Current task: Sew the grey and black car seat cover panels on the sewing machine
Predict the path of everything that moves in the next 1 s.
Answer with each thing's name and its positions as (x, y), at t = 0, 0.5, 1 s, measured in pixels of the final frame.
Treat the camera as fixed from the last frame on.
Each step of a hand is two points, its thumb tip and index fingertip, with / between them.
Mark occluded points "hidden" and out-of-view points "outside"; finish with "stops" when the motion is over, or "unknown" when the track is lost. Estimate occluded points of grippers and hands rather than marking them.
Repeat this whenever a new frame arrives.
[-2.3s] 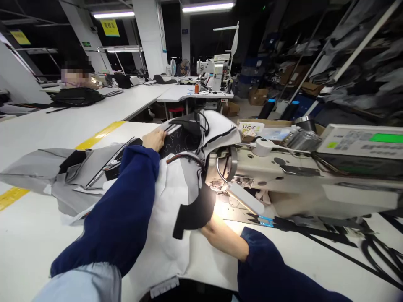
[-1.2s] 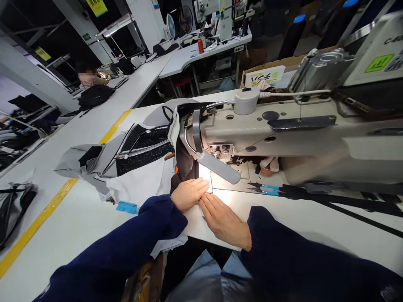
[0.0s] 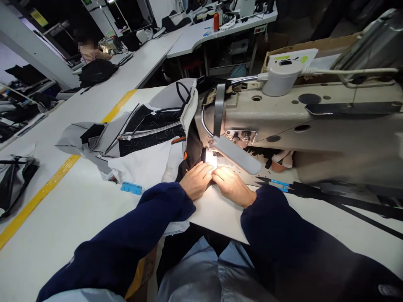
right hand: (218, 178)/(213, 182) (217, 184)/(214, 188) (216, 195)/(212, 192)

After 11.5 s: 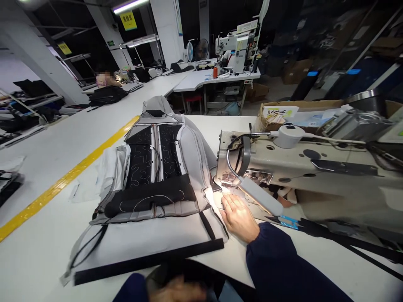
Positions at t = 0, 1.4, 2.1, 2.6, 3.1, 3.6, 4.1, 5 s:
grey and black car seat cover: (154, 189) (87, 223) (90, 217) (106, 214) (117, 206) (129, 208) (133, 203) (141, 199)
right hand: (221, 209)/(221, 198) outside/(164, 299) (163, 232)/(168, 222) (182, 229)/(173, 216) (198, 209)/(189, 204) (204, 213)/(201, 215) (203, 213)/(201, 212) (222, 206)/(218, 207)

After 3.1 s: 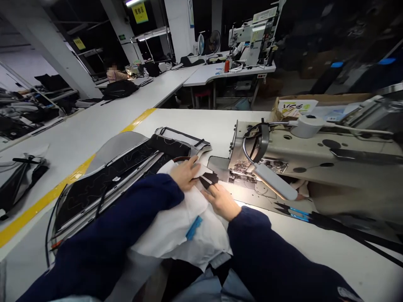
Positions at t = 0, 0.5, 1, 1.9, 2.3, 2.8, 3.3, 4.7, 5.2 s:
grey and black car seat cover: (135, 189) (147, 191) (149, 188) (156, 185) (157, 184) (158, 184) (159, 182) (156, 179) (158, 178)
left hand: (198, 181)/(201, 168) (215, 187)/(215, 187) (214, 189)/(218, 184) (230, 185)/(230, 181) (225, 187)/(227, 188) (225, 186)/(228, 188) (226, 187)/(229, 188) (227, 176)/(230, 179) (224, 184)/(229, 187)
right hand: (209, 197)/(200, 193) (215, 201)/(212, 203) (214, 201)/(211, 201) (233, 196)/(228, 197) (229, 198)/(224, 198) (232, 199)/(227, 199) (233, 197)/(229, 196) (234, 195)/(227, 192) (236, 193)/(229, 191)

